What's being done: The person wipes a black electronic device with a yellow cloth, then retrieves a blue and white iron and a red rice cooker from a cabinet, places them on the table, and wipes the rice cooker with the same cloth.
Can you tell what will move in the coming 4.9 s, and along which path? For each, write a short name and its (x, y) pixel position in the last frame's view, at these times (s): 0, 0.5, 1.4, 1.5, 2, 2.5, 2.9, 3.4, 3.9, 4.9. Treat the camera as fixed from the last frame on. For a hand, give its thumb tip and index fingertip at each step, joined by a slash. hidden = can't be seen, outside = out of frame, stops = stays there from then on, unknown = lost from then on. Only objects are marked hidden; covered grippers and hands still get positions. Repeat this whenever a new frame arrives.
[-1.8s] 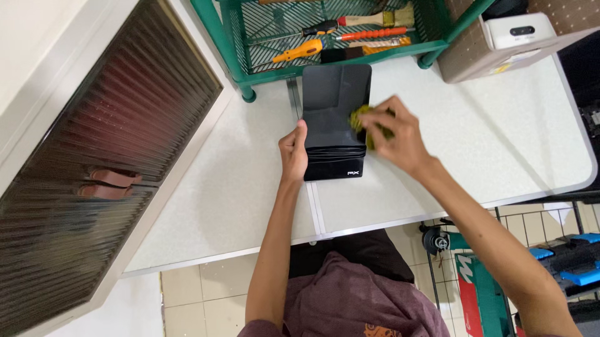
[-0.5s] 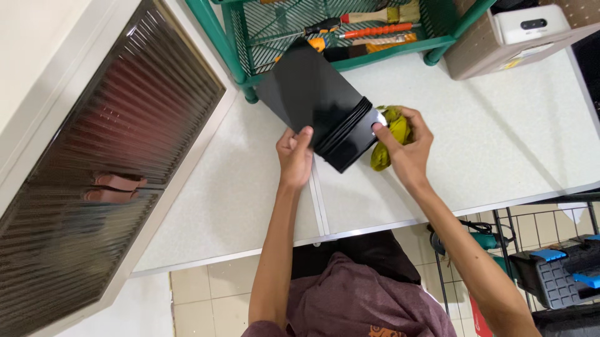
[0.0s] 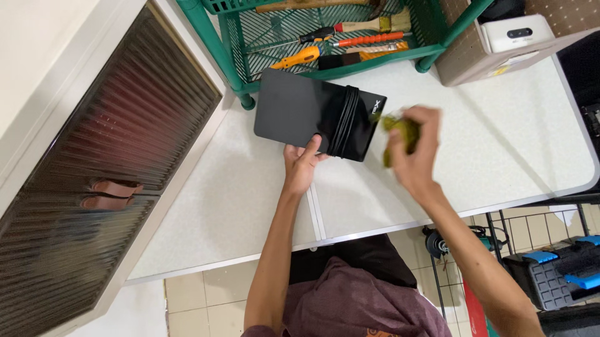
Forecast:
black electronic device with wrapped cord: (319, 114) (312, 112) (302, 113) (301, 116) (307, 115) stops
yellow cloth: (399, 137) (362, 130) (348, 151) (353, 142) (355, 135) (364, 132) (354, 151) (372, 122) (367, 119) (367, 127)
left hand: (317, 136)/(316, 129) (311, 134)/(310, 126) (304, 130)/(303, 128) (301, 133)/(300, 130) (307, 134)/(309, 132) (310, 139)/(306, 133) (310, 139)/(307, 131) (318, 133)/(315, 136) (307, 134)/(307, 132) (309, 136)/(309, 130)
right hand: (394, 130)/(403, 116) (359, 136)/(354, 126) (349, 150)/(343, 142) (351, 146)/(345, 137) (356, 139)/(350, 131) (363, 134)/(357, 124) (353, 151)/(346, 146) (367, 126)/(365, 119) (361, 125)/(360, 116) (360, 130)/(359, 122)

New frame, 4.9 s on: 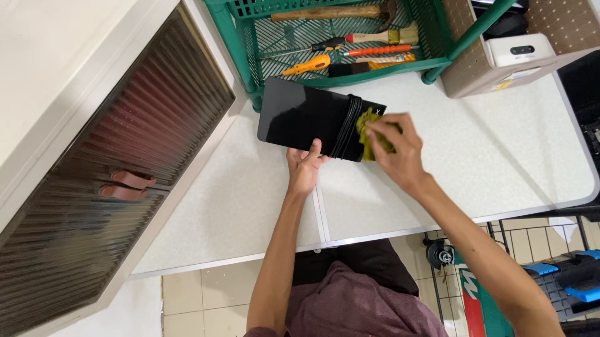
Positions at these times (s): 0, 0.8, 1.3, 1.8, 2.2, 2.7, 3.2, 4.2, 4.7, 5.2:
black electronic device with wrapped cord: (319, 119) (314, 123) (328, 145) (328, 149) (330, 148) (327, 139) (320, 136) (324, 140) (325, 145) (321, 150)
yellow cloth: (374, 133) (369, 167) (348, 119) (345, 126) (353, 123) (343, 139) (341, 186) (333, 151) (354, 107) (363, 122)
left hand: (316, 139)/(317, 134) (302, 136)/(308, 119) (313, 141)/(322, 127) (315, 143)/(325, 130) (317, 142)/(328, 130) (313, 140)/(325, 128) (304, 136)/(318, 128) (314, 145)/(323, 132) (320, 150)/(335, 143) (304, 158)/(348, 147)
right hand: (367, 135)/(367, 128) (361, 159)/(356, 151) (339, 120)/(336, 107) (337, 124)/(338, 113) (344, 116)/(347, 107) (339, 131)/(340, 124) (332, 183)/(328, 180) (326, 138)/(323, 132) (341, 95)/(351, 86) (349, 107)/(348, 95)

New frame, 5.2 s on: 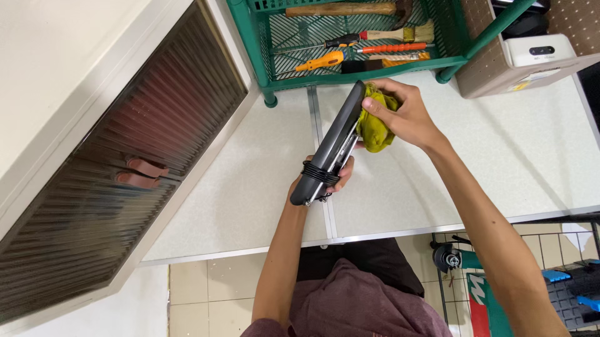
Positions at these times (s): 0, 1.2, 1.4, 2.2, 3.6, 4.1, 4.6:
black electronic device with wrapped cord: (333, 145) (361, 118) (359, 117) (351, 114) (352, 118) stops
yellow cloth: (377, 118) (355, 111) (346, 128) (336, 137) (339, 143) (343, 132) (346, 133)
left hand: (316, 152)/(360, 143) (325, 142)/(341, 126) (323, 140)/(338, 125) (317, 136)/(333, 125) stops
right hand: (363, 103)/(362, 90) (349, 115)/(348, 102) (351, 127)/(347, 115) (339, 138)/(333, 129) (339, 134)/(336, 128) (344, 132)/(336, 121) (351, 125)/(344, 119)

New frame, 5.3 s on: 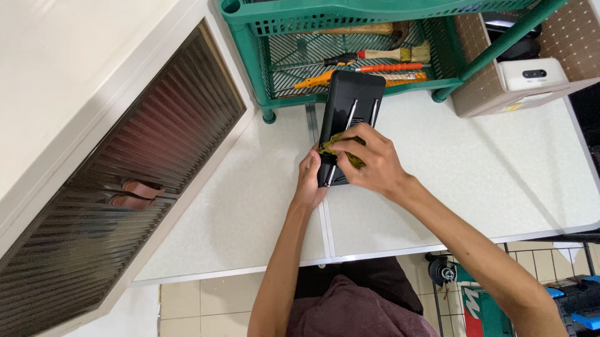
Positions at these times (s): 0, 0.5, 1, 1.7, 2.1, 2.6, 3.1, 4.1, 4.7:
black electronic device with wrapped cord: (350, 128) (344, 127) (348, 140) (351, 144) (350, 144) (350, 143) (353, 144) (355, 142) (349, 142)
yellow cloth: (343, 151) (330, 182) (342, 148) (347, 113) (338, 120) (350, 112) (356, 127) (381, 124) (356, 149)
left hand: (311, 149)/(333, 136) (310, 148)/(326, 136) (329, 166)/(334, 143) (345, 182)/(341, 144) (345, 181)/(343, 145) (343, 179)/(343, 147) (344, 180)/(344, 144) (340, 171)/(341, 145) (333, 166)/(337, 144)
right hand: (341, 156)/(332, 151) (326, 186)/(322, 182) (339, 154)/(332, 145) (352, 120)/(346, 108) (345, 119)/(336, 108) (347, 114)/(342, 103) (355, 124)/(349, 114) (374, 120)/(371, 112) (355, 150)/(350, 145)

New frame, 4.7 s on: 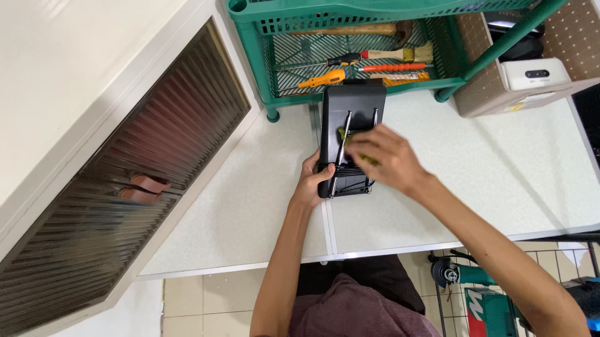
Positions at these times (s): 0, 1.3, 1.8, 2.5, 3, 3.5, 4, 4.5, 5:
yellow cloth: (357, 147) (363, 136) (355, 143) (372, 131) (361, 155) (366, 145) (369, 150) (363, 145) (354, 147)
right hand: (356, 148)/(351, 143) (357, 139)/(353, 128) (353, 144)/(349, 132) (364, 139)/(364, 124) (358, 154)/(355, 143) (366, 151)/(361, 143) (367, 156)/(362, 146) (363, 144)/(364, 132) (351, 146)/(351, 136)

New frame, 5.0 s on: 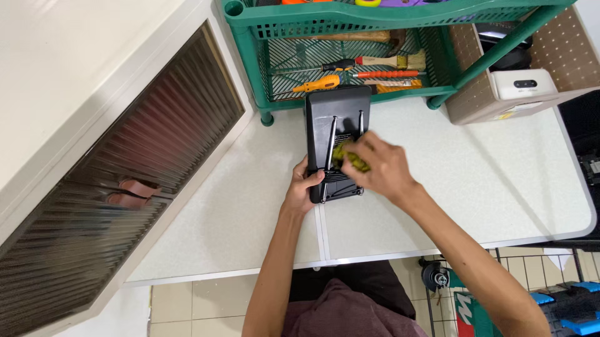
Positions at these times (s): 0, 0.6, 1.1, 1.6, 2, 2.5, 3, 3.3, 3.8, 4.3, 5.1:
black electronic device with wrapped cord: (337, 144) (344, 148) (347, 148) (341, 149) (344, 156) (345, 156) (346, 156) (347, 157) (349, 156) stops
yellow cloth: (350, 155) (359, 143) (357, 148) (359, 146) (356, 150) (366, 127) (351, 130) (347, 128) (334, 139) (360, 120) (385, 123)
left hand: (325, 172)/(327, 150) (327, 171)/(329, 149) (328, 168)/(333, 147) (324, 172)/(328, 149) (325, 177)/(331, 156) (328, 178)/(334, 162) (330, 179)/(337, 161) (331, 181)/(336, 159) (331, 176)/(335, 157) (338, 151)/(332, 140) (340, 150)/(331, 139)
right hand: (346, 154)/(347, 144) (356, 140)/(358, 128) (351, 151)/(352, 138) (354, 148)/(356, 137) (357, 142)/(357, 133) (358, 125)/(359, 115) (345, 130)/(345, 118) (340, 130)/(339, 116) (333, 132)/(332, 120) (349, 123)/(351, 111) (377, 123)/(379, 112)

